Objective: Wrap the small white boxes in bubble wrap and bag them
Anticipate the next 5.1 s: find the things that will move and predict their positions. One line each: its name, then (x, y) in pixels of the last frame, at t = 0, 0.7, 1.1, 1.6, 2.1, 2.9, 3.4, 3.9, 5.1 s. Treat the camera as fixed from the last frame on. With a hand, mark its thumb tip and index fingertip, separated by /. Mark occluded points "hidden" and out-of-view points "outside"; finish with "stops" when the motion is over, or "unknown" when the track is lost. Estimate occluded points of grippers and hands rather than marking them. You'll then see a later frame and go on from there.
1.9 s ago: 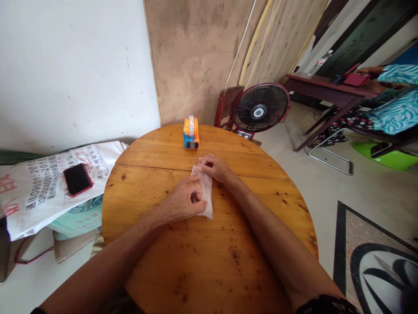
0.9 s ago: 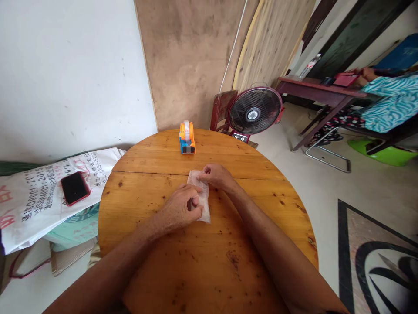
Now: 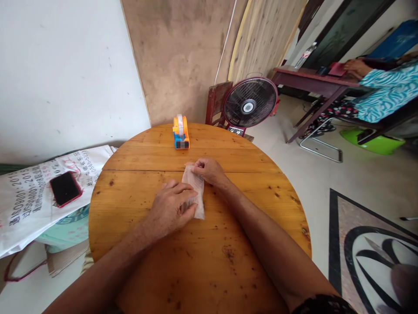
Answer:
small white box with red logo: hidden hidden hidden hidden hidden hidden (190, 207) (191, 211) (196, 216)
sheet of bubble wrap: (194, 190) (195, 189) (192, 193) (195, 209) (191, 213) (190, 210) (190, 202) (192, 203) (197, 210)
left hand: (194, 202)/(198, 196) (192, 203)/(197, 196) (190, 202)/(182, 190) (189, 203)/(188, 197) (189, 207)/(191, 205) (188, 216)/(198, 197) (191, 196)/(191, 199) (198, 212)/(204, 197) (201, 215)/(204, 203)
right hand: (194, 169)/(196, 171) (192, 167)/(200, 167) (195, 180)/(203, 182) (198, 211)/(198, 217) (195, 216)/(194, 221) (200, 210)/(199, 214) (190, 213)/(193, 179) (193, 208)/(198, 176) (206, 188)/(204, 194)

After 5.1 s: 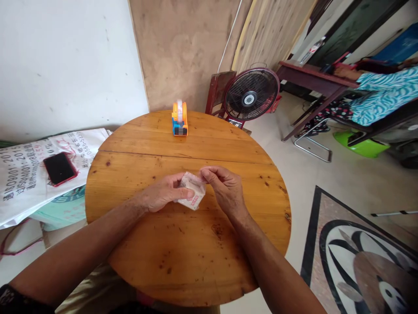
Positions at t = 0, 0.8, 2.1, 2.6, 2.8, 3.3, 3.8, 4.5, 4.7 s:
small white box with red logo: (191, 195) (185, 187) (185, 181) (186, 182) (186, 182) (184, 185) stops
sheet of bubble wrap: (192, 190) (183, 186) (183, 180) (184, 182) (184, 183) (182, 187) stops
left hand: (196, 194)/(199, 185) (189, 170)/(194, 174) (184, 167)/(190, 168) (186, 168)/(190, 169) (183, 168)/(185, 167) (181, 182)/(185, 170) (183, 183)/(187, 170) (182, 183)/(186, 171) (176, 176)/(178, 166)
right hand: (203, 170)/(200, 176) (192, 184)/(183, 178) (184, 193)/(188, 164) (187, 191)/(186, 171) (187, 191)/(187, 173) (184, 197)/(183, 174) (186, 194)/(181, 180) (196, 184)/(192, 178) (198, 182)/(194, 179)

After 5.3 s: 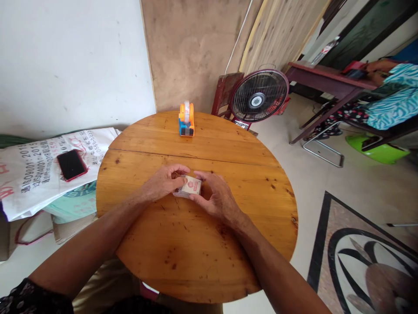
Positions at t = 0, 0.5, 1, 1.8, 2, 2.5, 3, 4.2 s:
small white box with red logo: (191, 186) (191, 187) (194, 189) (197, 194) (198, 196) (199, 200) (194, 207) (190, 206)
sheet of bubble wrap: (188, 188) (188, 190) (191, 192) (195, 192) (196, 193) (199, 194) (197, 196) (196, 193)
left hand: (188, 182)/(190, 173) (184, 180)/(186, 173) (190, 185)/(191, 180) (195, 190)/(193, 175) (197, 195)/(199, 170) (199, 207)/(203, 169) (199, 193)/(203, 184) (190, 183)/(194, 180)
right hand: (191, 193)/(193, 174) (200, 186)/(198, 183) (197, 187)/(194, 187) (205, 177)/(202, 181) (208, 176)/(206, 180) (220, 170)/(215, 173) (222, 162)/(217, 166) (213, 167)/(213, 164)

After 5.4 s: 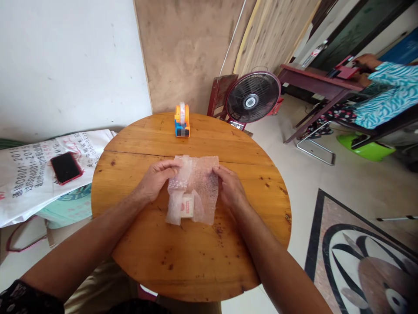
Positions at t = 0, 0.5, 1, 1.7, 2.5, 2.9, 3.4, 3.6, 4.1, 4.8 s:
small white box with red logo: (185, 206) (185, 206) (186, 195) (187, 190) stops
sheet of bubble wrap: (193, 189) (192, 187) (188, 177) (191, 180) (182, 197) (182, 198) (180, 198) (181, 196) (177, 190) (181, 194)
left hand: (181, 171)/(184, 167) (190, 181)/(179, 177) (167, 159)/(162, 162) (176, 179)/(180, 171) (177, 175)/(182, 163) (184, 185)/(188, 161) (188, 194)/(194, 165) (188, 197)/(193, 164) (198, 188)/(189, 162) (180, 201)/(190, 164)
right hand: (211, 168)/(212, 174) (206, 167)/(195, 167) (216, 163)/(215, 168) (217, 170)/(217, 161) (216, 171)/(219, 160) (219, 172)/(217, 168) (206, 176)/(202, 175) (214, 175)/(210, 170) (155, 209)/(157, 183) (191, 204)/(186, 179)

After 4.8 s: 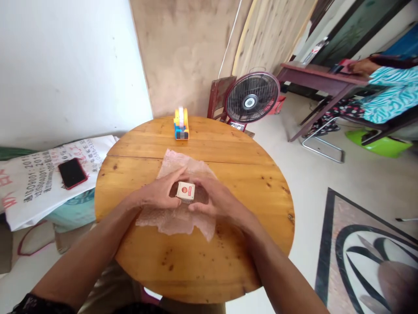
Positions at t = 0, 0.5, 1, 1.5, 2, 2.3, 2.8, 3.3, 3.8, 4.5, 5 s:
small white box with red logo: (185, 191) (199, 185) (237, 187) (238, 186) (238, 186) (238, 186) (238, 186) (238, 186) (238, 186) (235, 194) (232, 202)
left hand: (180, 202)/(189, 166) (191, 206)/(190, 166) (191, 211)/(195, 173) (190, 209)/(196, 179) (187, 191)/(184, 171) (185, 193)/(183, 171) (185, 194)/(181, 169) (186, 193)/(179, 167) (183, 191)/(182, 171) (190, 213)/(191, 186) (191, 214)/(191, 190)
right hand: (190, 205)/(185, 180) (205, 192)/(201, 181) (244, 193)/(245, 177) (181, 182)/(177, 174) (195, 178)/(195, 170) (195, 176)/(199, 166) (195, 174)/(199, 164) (194, 174)/(199, 162) (194, 174)/(198, 163) (207, 178)/(204, 167) (228, 208)/(227, 198)

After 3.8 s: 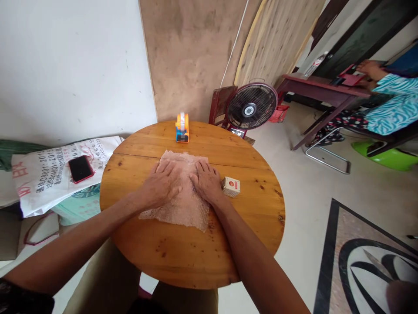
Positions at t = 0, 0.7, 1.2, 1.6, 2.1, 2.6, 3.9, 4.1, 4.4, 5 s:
small white box with red logo: (231, 186) (227, 192) (223, 198) (161, 200) (189, 185) (183, 184) stops
sheet of bubble wrap: (181, 190) (181, 190) (179, 194) (179, 192) (180, 189) (180, 189) (183, 179) (185, 174) stops
left hand: (180, 188)/(180, 170) (185, 209)/(188, 184) (186, 209)/(188, 188) unknown
right hand: (192, 174)/(196, 164) (203, 177)/(201, 167) (219, 203)/(219, 195) (155, 202)/(158, 197) (185, 190)/(187, 182) (180, 194)/(183, 181) (194, 170)/(187, 173) (194, 177)/(191, 170) (191, 176)/(195, 179) (193, 179)/(196, 178)

